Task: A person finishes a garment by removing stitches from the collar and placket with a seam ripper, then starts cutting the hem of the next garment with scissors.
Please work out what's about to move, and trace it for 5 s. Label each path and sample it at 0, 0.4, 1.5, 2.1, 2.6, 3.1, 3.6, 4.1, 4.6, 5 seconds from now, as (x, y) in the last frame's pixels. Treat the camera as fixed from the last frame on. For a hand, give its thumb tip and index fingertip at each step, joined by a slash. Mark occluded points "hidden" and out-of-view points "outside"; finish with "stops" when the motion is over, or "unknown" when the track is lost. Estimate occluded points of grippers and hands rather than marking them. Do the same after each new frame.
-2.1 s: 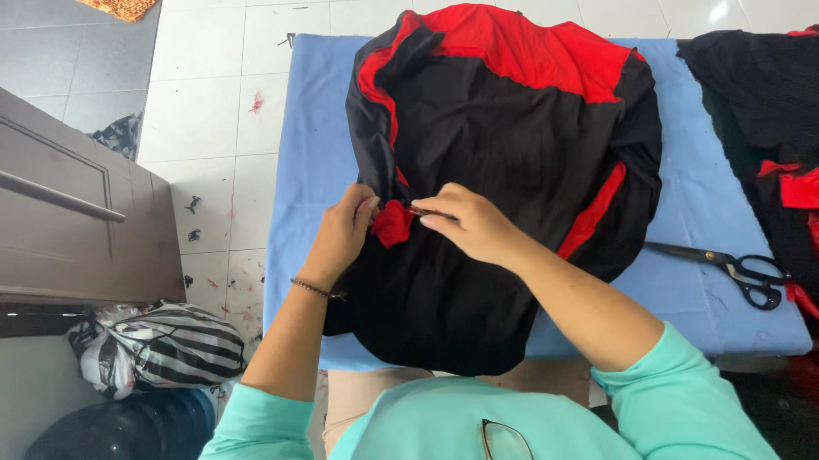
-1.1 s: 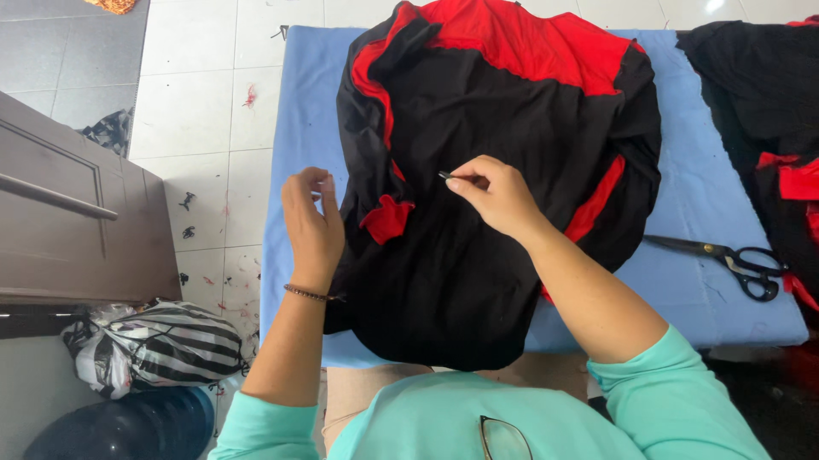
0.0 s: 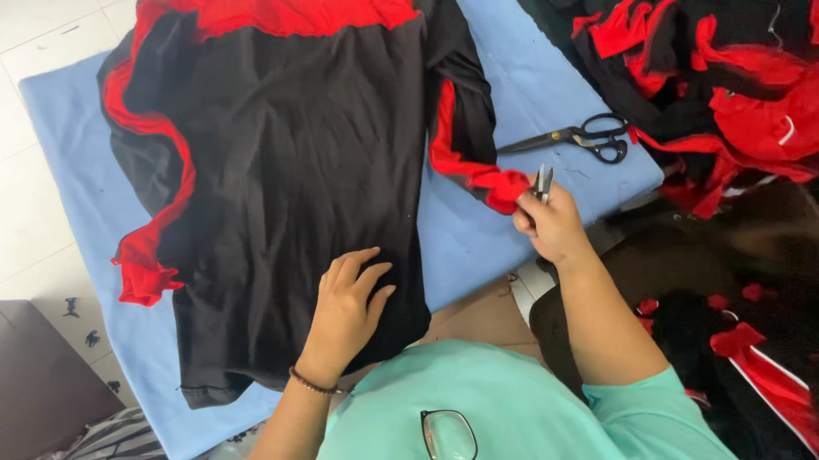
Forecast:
black and red long-sleeved shirt: (301, 166) (302, 164) (272, 149) (246, 161) (242, 176) (243, 177) (240, 176) (290, 172) (299, 186) (304, 188)
small thread snips: (543, 184) (537, 175) (405, 173) (363, 234) (355, 253) (409, 222) (498, 172) (444, 303) (447, 288) (470, 229)
left hand: (388, 288)/(387, 269) (384, 298)/(387, 289) (81, 300)/(42, 281) (228, 312)/(199, 298) (290, 285)/(268, 267) (219, 319)/(226, 293) (88, 326)/(90, 310) (138, 330)/(143, 334) outside (323, 443)/(325, 454)
right hand: (512, 190)/(514, 187) (523, 168)/(527, 169) (372, 175)/(371, 171) (354, 238)/(345, 233) (321, 255)/(307, 249) (319, 282)/(301, 265) (440, 116)/(441, 143) (434, 300)/(421, 303) (432, 290)/(419, 290) (447, 245)/(437, 235)

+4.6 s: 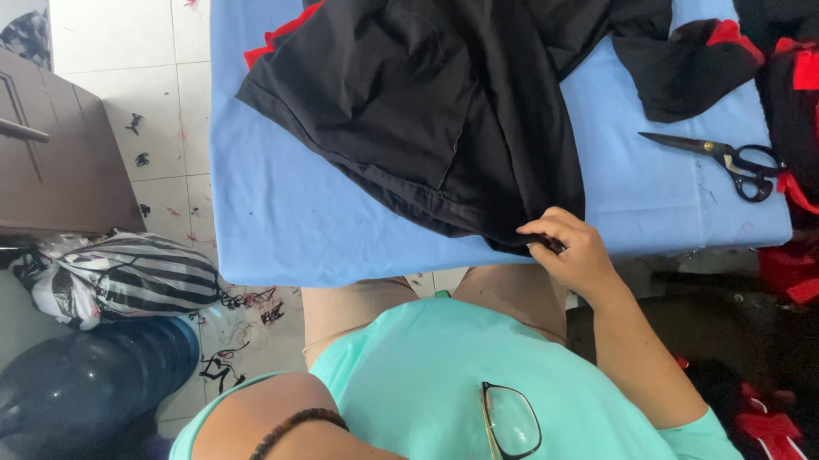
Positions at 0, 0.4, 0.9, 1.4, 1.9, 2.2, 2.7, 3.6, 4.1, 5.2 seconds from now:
small thread snips: (550, 243) (606, 196) (469, 194) (483, 184) (485, 189) (483, 189) (481, 189) (478, 188) (477, 189) (430, 232)
left hand: outside/(583, 454) (431, 306)/(434, 315) (415, 207)/(402, 188) (404, 197)/(401, 196) (390, 183)/(385, 191) (323, 207)/(329, 212) (400, 221)/(398, 203) (392, 266)/(392, 264) (390, 220)/(390, 224) (340, 225)/(347, 223)
right hand: (531, 240)/(522, 233) (570, 203)/(566, 188) (457, 193)/(457, 185) (464, 184)/(474, 187) (460, 188)/(474, 189) (457, 197)/(470, 190) (455, 195)/(469, 187) (454, 194)/(470, 188) (453, 195)/(468, 188) (426, 236)/(426, 223)

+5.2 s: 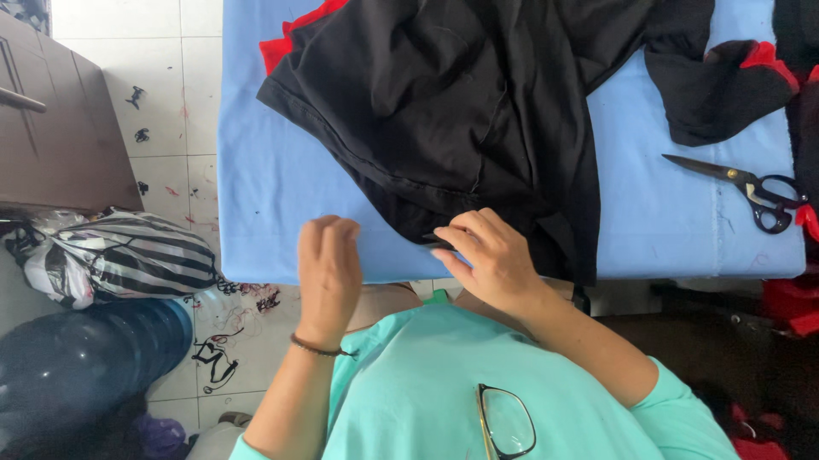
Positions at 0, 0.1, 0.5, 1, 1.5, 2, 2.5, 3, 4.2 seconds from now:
black and red long-sleeved shirt: (480, 83) (480, 83) (488, 69) (484, 60) (488, 60) (481, 59) (484, 58) (483, 58) (489, 62)
small thread snips: (442, 243) (456, 246) (521, 187) (507, 193) (497, 179) (464, 186) (464, 189) (461, 194) (466, 206)
left hand: (348, 231)/(356, 229) (335, 220)/(346, 211) (388, 159)/(376, 162) (458, 183)/(455, 172) (449, 163)/(445, 169) (446, 167)/(438, 175) (438, 167)/(432, 174) (434, 162)/(429, 171) (411, 164)/(407, 169)
right hand: (437, 247)/(439, 234) (448, 247)/(451, 233) (492, 184)/(493, 182) (485, 190)/(486, 189) (483, 182)/(486, 165) (454, 186)/(457, 182) (451, 189)/(456, 186) (446, 195)/(455, 188) (453, 207)/(458, 198)

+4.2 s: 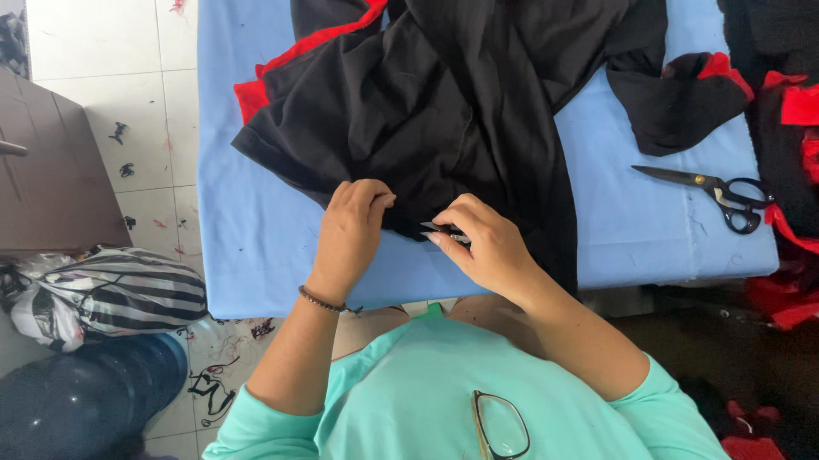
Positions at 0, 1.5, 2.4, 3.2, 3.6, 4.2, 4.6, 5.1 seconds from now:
black and red long-sleeved shirt: (458, 95) (456, 105) (456, 105) (482, 65) (473, 74) (470, 99) (458, 100) (463, 101)
small thread snips: (447, 233) (417, 236) (607, 201) stops
large black tailor's scissors: (710, 187) (710, 187) (710, 187) (717, 195) (680, 238) (530, 264) (526, 269) (525, 273)
left hand: (390, 196)/(387, 201) (324, 186)/(331, 196) (360, 279)/(361, 262) (434, 233)/(427, 243) (403, 227)/(412, 216) (428, 252)/(421, 236) (447, 256)/(438, 242) (453, 259)/(445, 249)
right hand: (434, 235)/(438, 226) (405, 244)/(407, 234) (593, 201)/(612, 181) (734, 242)/(739, 211) (679, 303)/(675, 282) (521, 319)/(558, 288) (525, 308)/(561, 295) (527, 313)/(559, 304)

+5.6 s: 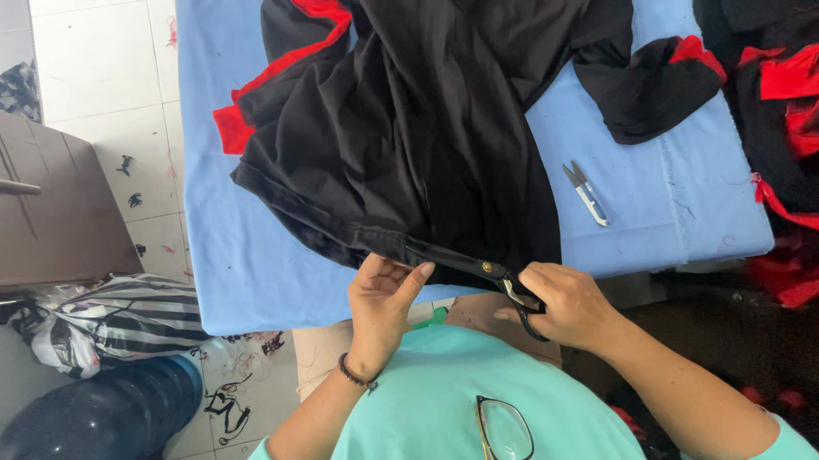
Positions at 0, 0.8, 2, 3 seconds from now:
large black tailor's scissors: (494, 271) (476, 269) (468, 270) (465, 269)
left hand: (429, 268)/(416, 256) (416, 266)/(404, 249) (402, 267)/(397, 252) (400, 267)/(382, 237)
right hand: (500, 312)/(531, 300) (484, 308)/(513, 297) (476, 311)/(504, 301) (473, 310)/(504, 300)

